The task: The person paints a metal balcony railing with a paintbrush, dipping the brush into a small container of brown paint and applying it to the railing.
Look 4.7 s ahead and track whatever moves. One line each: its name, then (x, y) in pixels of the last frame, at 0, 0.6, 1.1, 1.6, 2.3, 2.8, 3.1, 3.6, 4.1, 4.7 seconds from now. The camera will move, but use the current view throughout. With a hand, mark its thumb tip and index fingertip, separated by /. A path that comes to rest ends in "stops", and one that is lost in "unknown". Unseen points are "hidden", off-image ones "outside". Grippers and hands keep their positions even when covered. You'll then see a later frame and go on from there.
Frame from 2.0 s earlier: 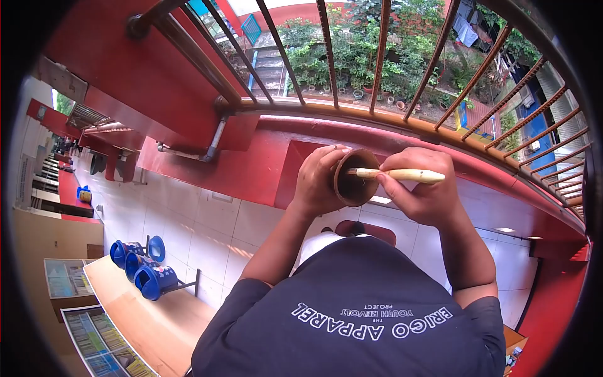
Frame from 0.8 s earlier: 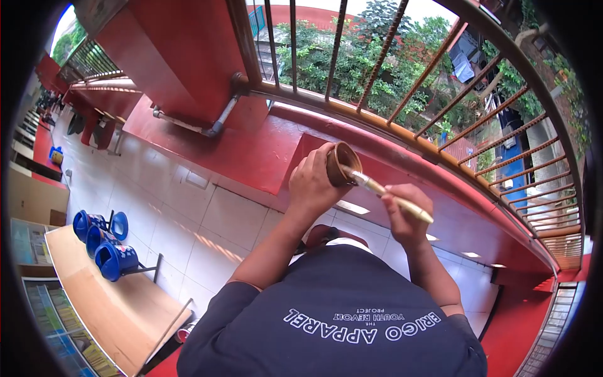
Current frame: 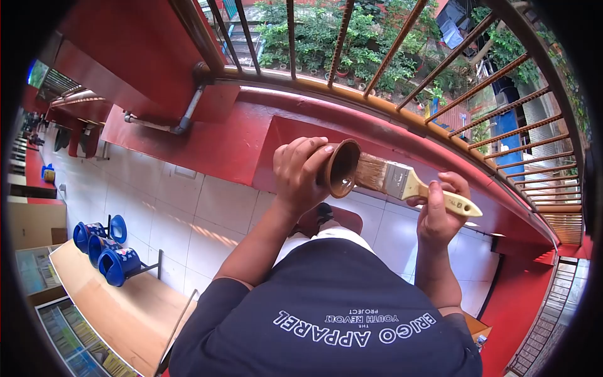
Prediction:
small brown paint cup: (340, 168) (384, 162) (390, 152) (343, 147) (310, 140) (327, 156) (317, 155) (317, 138) (243, 129) (249, 129)
paintbrush with cream handle: (412, 187) (439, 182) (447, 171) (395, 146) (395, 150) (398, 170) (401, 157) (432, 110) hidden outside
left hand: (341, 166)/(330, 146) (378, 161)/(382, 144) (386, 156)/(387, 132) (360, 166)/(328, 128) (331, 157)/(289, 123) (331, 159)/(314, 135) (329, 161)/(300, 136) (340, 156)/(291, 119) (261, 134)/(233, 120) (264, 134)/(234, 119)
right hand: (434, 183)/(439, 176) (446, 177)/(451, 183) (471, 157)/(464, 168) (429, 134)/(417, 149) (430, 139)/(412, 152) (412, 173)/(417, 166) (435, 135)/(426, 146) (472, 115)/(446, 121) unknown

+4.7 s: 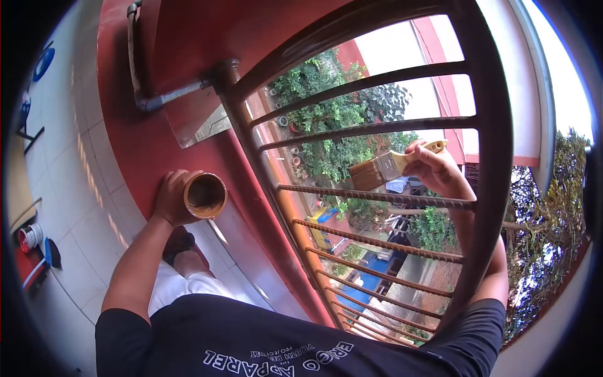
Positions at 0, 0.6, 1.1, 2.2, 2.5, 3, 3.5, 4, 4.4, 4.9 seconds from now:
paintbrush with cream handle: (398, 164) (398, 170) (405, 170) (456, 174) (468, 176) (416, 172) (397, 171) (408, 165) (374, 177) (375, 179)
right hand: (420, 146)/(409, 148) (422, 157)/(415, 162) (426, 153)/(418, 155) (466, 138)/(460, 152) (468, 136)/(460, 148) (433, 144)/(430, 154) (413, 142)/(410, 152) (421, 135)/(422, 145) (393, 153)/(390, 160) (398, 156)/(389, 162)

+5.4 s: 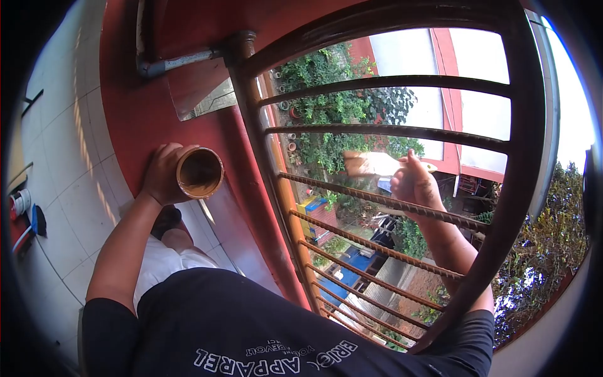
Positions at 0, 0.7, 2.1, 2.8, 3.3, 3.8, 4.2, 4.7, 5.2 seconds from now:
paintbrush with cream handle: (386, 165) (432, 172) (463, 185) (483, 191) (482, 188) (446, 184) (481, 189) (540, 161) (533, 269)
right hand: (408, 151)/(401, 162) (450, 142)/(442, 149) (474, 151)/(469, 150) (490, 152)/(485, 160) (484, 157)/(478, 167) (464, 153)/(459, 165) (483, 154)/(476, 165) (554, 161)/(549, 154) unknown

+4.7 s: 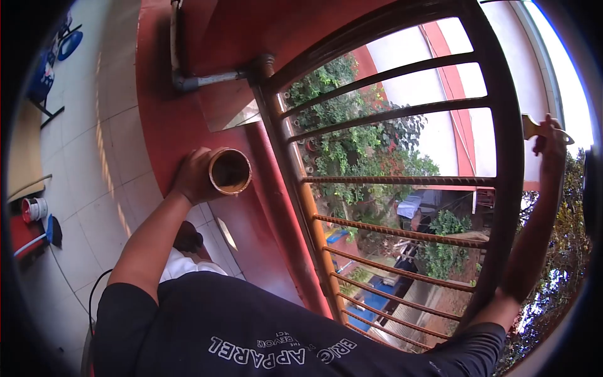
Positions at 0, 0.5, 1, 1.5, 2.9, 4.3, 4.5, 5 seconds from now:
small brown paint cup: (229, 172) (225, 168) (219, 148) (225, 168) (270, 190) (270, 180) stops
paintbrush with cream handle: (535, 128) (554, 231) (532, 337) hidden (268, 306) (274, 196) (300, 196) (268, 208)
left hand: (233, 191)/(228, 150) (234, 188)/(228, 151) (222, 167)/(219, 141) (232, 186)/(227, 150) (260, 205)/(285, 174) (266, 190)/(289, 161) (269, 190)/(290, 152) (269, 189)/(292, 154)

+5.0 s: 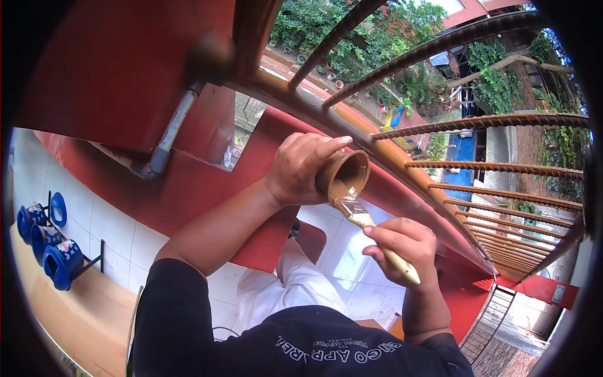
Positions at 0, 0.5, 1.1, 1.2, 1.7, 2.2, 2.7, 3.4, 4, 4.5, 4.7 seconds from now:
small brown paint cup: (342, 176) (341, 169) (338, 169) (339, 168) (339, 171) (339, 165) (336, 162) (337, 162) (335, 155) (337, 165) (338, 170)
paintbrush with cream handle: (369, 229) (387, 229) (395, 202) (404, 205) (411, 205) (403, 213) (367, 220) (405, 208) (417, 203) (427, 204) (410, 210)
left hand: (346, 186)/(346, 136) (345, 180)/(343, 124) (343, 175)/(341, 133) (343, 173)/(340, 132) (344, 175)/(346, 137) (342, 168)/(342, 130) (347, 182)/(338, 124) (343, 174)/(335, 124) (347, 184)/(329, 115) (346, 177)/(332, 120) (345, 174)/(335, 126)
right hand: (363, 247)/(370, 230) (385, 261)/(393, 242) (421, 202)/(414, 199) (429, 206)/(423, 203) (433, 221)/(439, 213) (407, 230)/(421, 227) (358, 251)/(372, 237) (430, 217)/(427, 215) (449, 208)/(440, 209) (464, 209)/(448, 206) (445, 239)/(442, 212)

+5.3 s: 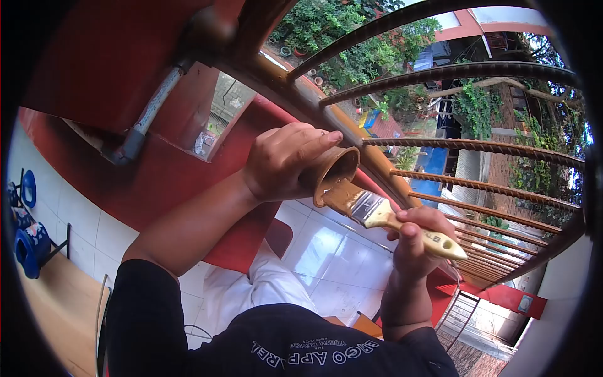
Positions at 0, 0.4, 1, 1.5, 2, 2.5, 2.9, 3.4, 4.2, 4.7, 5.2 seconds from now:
small brown paint cup: (331, 175) (330, 165) (329, 158) (332, 159) (333, 163) stops
paintbrush with cream handle: (386, 217) (394, 205) (392, 217) (429, 234) (492, 234) (543, 238) (566, 248) hidden hidden hidden hidden
left hand: (334, 175)/(340, 131) (332, 166)/(334, 116) (335, 172)/(329, 109) (335, 168)/(336, 114) (338, 177)/(340, 119) (340, 177)/(344, 120) (340, 176)/(346, 122) (338, 177)/(342, 124) stops
right hand: (408, 225)/(406, 218) (433, 201)/(410, 211) (426, 239)/(413, 227) (470, 252)/(452, 244) (489, 275)/(504, 249) (522, 262)/(540, 255) (526, 263)/(549, 259) unknown

